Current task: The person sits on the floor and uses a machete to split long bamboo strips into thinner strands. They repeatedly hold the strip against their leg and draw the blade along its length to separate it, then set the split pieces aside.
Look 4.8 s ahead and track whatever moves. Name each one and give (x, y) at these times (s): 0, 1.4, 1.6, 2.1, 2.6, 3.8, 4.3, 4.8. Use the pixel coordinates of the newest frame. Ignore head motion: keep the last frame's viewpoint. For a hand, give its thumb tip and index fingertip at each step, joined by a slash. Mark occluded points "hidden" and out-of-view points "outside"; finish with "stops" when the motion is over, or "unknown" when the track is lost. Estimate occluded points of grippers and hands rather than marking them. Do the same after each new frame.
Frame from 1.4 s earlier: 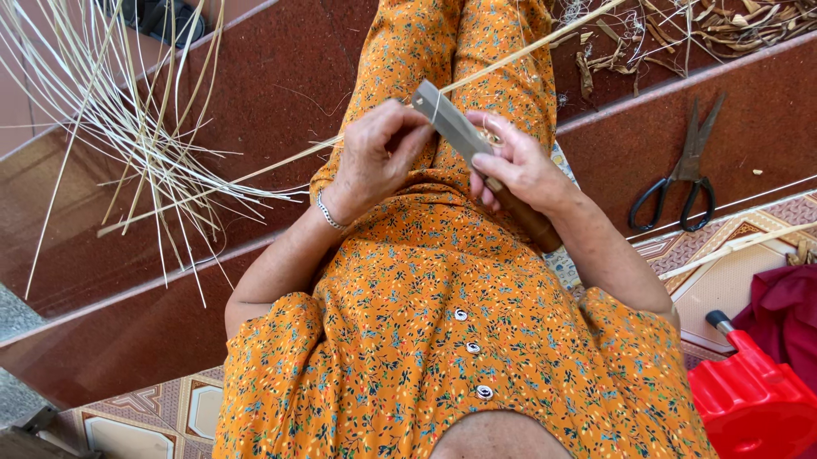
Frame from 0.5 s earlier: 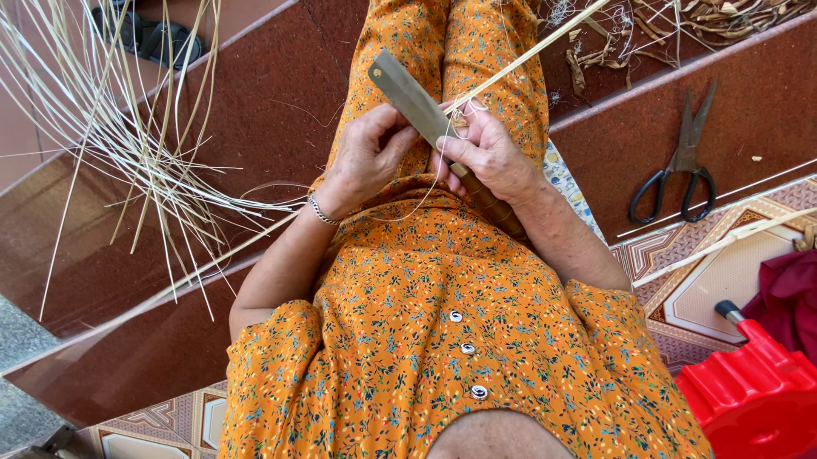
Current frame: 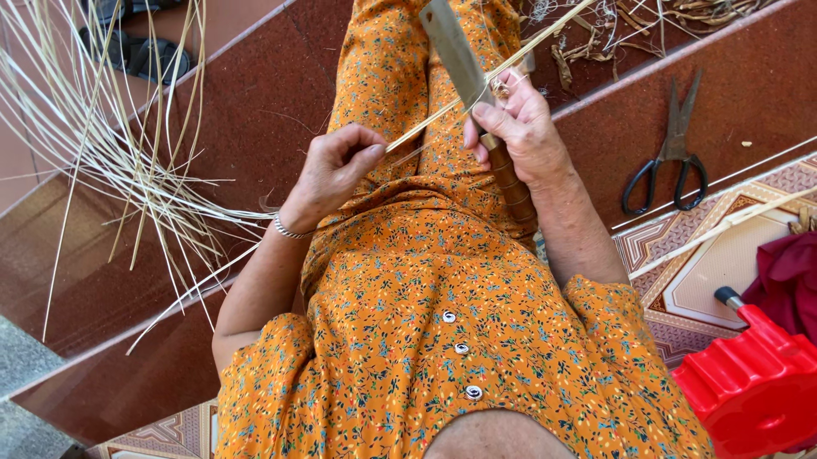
machete with wooden handle: (483, 115) (480, 118) (501, 108) (578, 71) (647, 89) (570, 68) (541, 111) (636, 151)
long bamboo strip: (406, 138) (439, 111) (440, 109) (448, 65) (435, 37) (414, 48) (437, 90) (346, 96)
left hand: (380, 152)/(382, 148) (410, 132)/(404, 133) (384, 147)/(382, 150) (331, 150)/(333, 148) (313, 120)/(313, 113) (87, 137)/(62, 116) (447, 90)/(450, 86) (360, 98)/(358, 102)
right hand: (477, 107)/(474, 83) (477, 103)/(481, 87) (502, 90)/(501, 69) (593, 44)/(592, 30) (671, 42)/(653, 41) (568, 58)/(577, 26) (544, 119)/(545, 90) (681, 116)/(644, 88)

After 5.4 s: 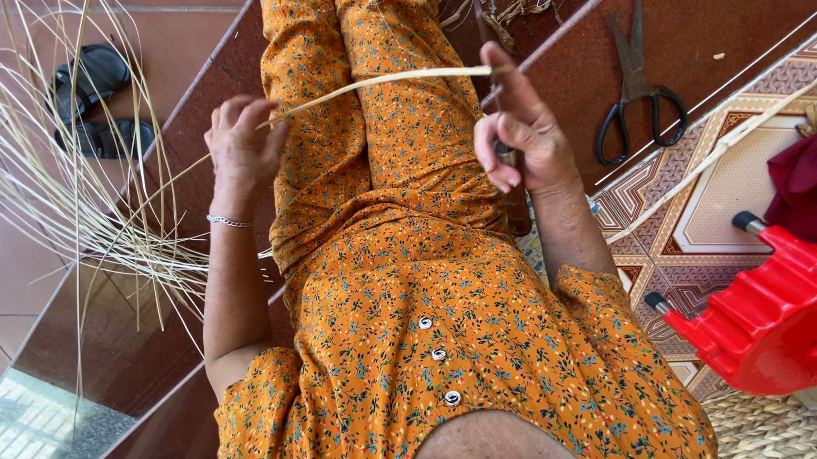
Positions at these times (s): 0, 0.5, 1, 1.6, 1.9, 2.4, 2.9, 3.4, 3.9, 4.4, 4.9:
machete with wooden handle: (498, 108) (498, 129) (480, 143) (463, 147) (464, 149) (463, 151) (464, 151) (456, 150) (454, 150) (449, 147) (455, 142)
long bamboo strip: (249, 130) (250, 176) (244, 169) (243, 174) (242, 173) (243, 173) (242, 173) (245, 171) (244, 172) (243, 184) (243, 186)
left hand: (290, 121)/(279, 106) (426, 118)/(419, 109) (423, 126)/(417, 121) (423, 123)/(413, 122) (424, 125)/(414, 124) (425, 124)/(415, 125) (427, 125)/(415, 127) (428, 127)/(416, 127) (416, 132)/(409, 128) stops
right hand: (505, 121)/(491, 46) (503, 142)/(483, 63) (503, 133)/(461, 106) (486, 145)/(436, 114) (487, 146)/(437, 117) (485, 149)/(435, 117) (490, 143)/(435, 116) (479, 145)/(431, 113) (480, 136)/(425, 119) (470, 135)/(420, 121) (477, 133)/(423, 120)

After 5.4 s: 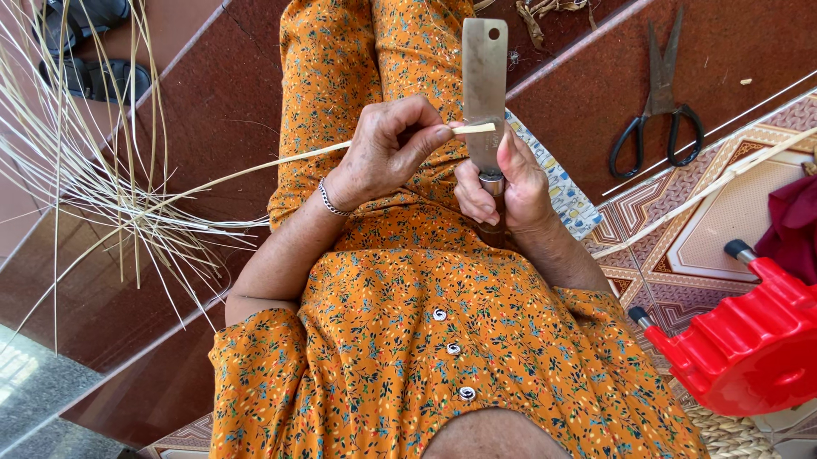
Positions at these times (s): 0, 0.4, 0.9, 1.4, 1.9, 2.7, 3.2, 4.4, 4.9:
machete with wooden handle: (486, 145) (479, 141) (498, 261) (540, 232) (591, 197) (591, 43) (501, 159) (504, 111) (505, 32)
long bamboo strip: (262, 167) (266, 168) (272, 171) (317, 190) (337, 197) (300, 199) (300, 173) (331, 133) (339, 92)
left hand: (450, 131)/(434, 133) (450, 132)/(434, 135) (437, 267)/(445, 266) (457, 388)/(466, 385) (446, 273)/(445, 260) (423, 173)/(415, 170) (423, 150)/(393, 150) (388, 127)/(381, 126) (397, 75)/(356, 87)
right hand: (516, 136)/(456, 125) (509, 132)/(457, 128) (543, 247)/(492, 282) (605, 424)/(567, 430) (639, 201)/(551, 209) outside (555, 127)/(484, 134) (533, 99)/(482, 94) outside/(489, 7)

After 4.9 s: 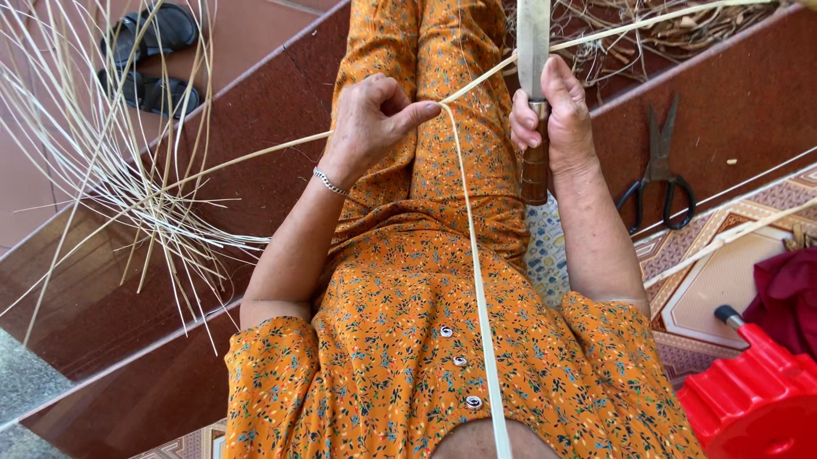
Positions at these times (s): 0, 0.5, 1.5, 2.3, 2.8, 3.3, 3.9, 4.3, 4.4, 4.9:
machete with wooden handle: (535, 89) (540, 24) (501, 62) (568, 128) (632, 190) (577, 81) (514, 128) (528, 62) (529, 47) (519, 19)
long bamboo strip: (383, 120) (359, 69) (389, 51) (273, 214) (337, 158) (320, 153) (374, 121) (384, 92) (381, 90) (381, 74)
left hand: (437, 112)/(399, 117) (396, 66)/(369, 72) (426, 39)/(417, 44) (388, 364)/(393, 326) (383, 170)/(374, 162) (426, 141)/(409, 138) (411, 128)/(397, 120) (403, 92)/(400, 88) (407, 88)/(403, 86) (406, 69)/(406, 69)
right hand: (555, 60)/(524, 67) outside (526, 27)/(468, 26) (490, 387)/(425, 372) (674, 194)/(590, 185) (625, 44)/(562, 39) (539, 114)/(484, 109) (552, 25)/(501, 28) (550, 11)/(502, 15) outside

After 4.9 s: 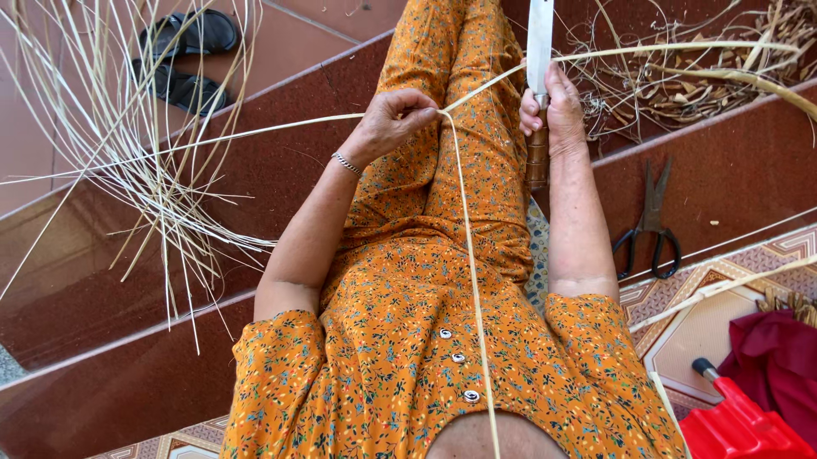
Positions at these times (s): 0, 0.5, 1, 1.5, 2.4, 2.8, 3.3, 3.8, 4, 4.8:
machete with wooden handle: (539, 89) (556, 82) (569, 88) (516, 138) (573, 184) (606, 211) (577, 139) (502, 180) (502, 171) (539, 104)
long bamboo strip: (408, 113) (414, 95) (409, 78) (464, 101) (402, 352) (427, 202) (434, 158) (466, 159) (459, 153) (433, 103)
left hand: (434, 113)/(433, 114) (426, 97)/(424, 98) (403, 85)/(399, 87) (471, 103)/(463, 109) (401, 336)/(407, 292) (398, 195)/(376, 188) (442, 156)/(423, 158) (469, 165)/(437, 146) (443, 161)/(420, 144) (432, 101)/(406, 106)
right hand: (554, 63)/(527, 66) (579, 55)/(549, 57) (594, 64)/(547, 62) (541, 111)/(481, 99) (521, 399)/(453, 357) (628, 220)/(573, 186) (611, 117)/(560, 95) (520, 170)/(468, 159) (526, 156)/(477, 148) (551, 77)/(531, 90)

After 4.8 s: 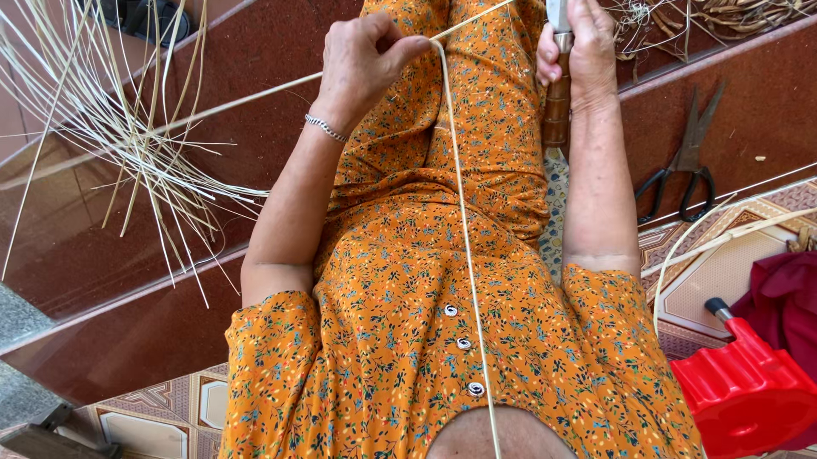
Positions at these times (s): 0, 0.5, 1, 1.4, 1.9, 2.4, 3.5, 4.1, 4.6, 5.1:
machete with wooden handle: (560, 32) (534, 53) (511, 66) (482, 52) outside outside (491, 62) (477, 96) (440, 302) (499, 390)
long bamboo strip: (428, 42) (451, 7) (465, 15) (448, 18) outside outside (447, 21) (441, 55) (462, 300) (451, 362)
left hand: (426, 42)/(395, 51) (442, 5)/(413, 17) (454, 14)/(433, 23) (433, 19)/(411, 36) outside/(401, 4) outside (439, 21)/(433, 35) (432, 58)/(420, 73) (431, 294)/(420, 272) (385, 306)/(380, 279)
right hand: outside/(551, 14) (570, 4)/(495, 3) (525, 28)/(472, 25) (491, 12)/(450, 26) outside outside (509, 15)/(451, 19) (497, 60)/(447, 71) (551, 293)/(480, 299) (587, 362)/(497, 344)

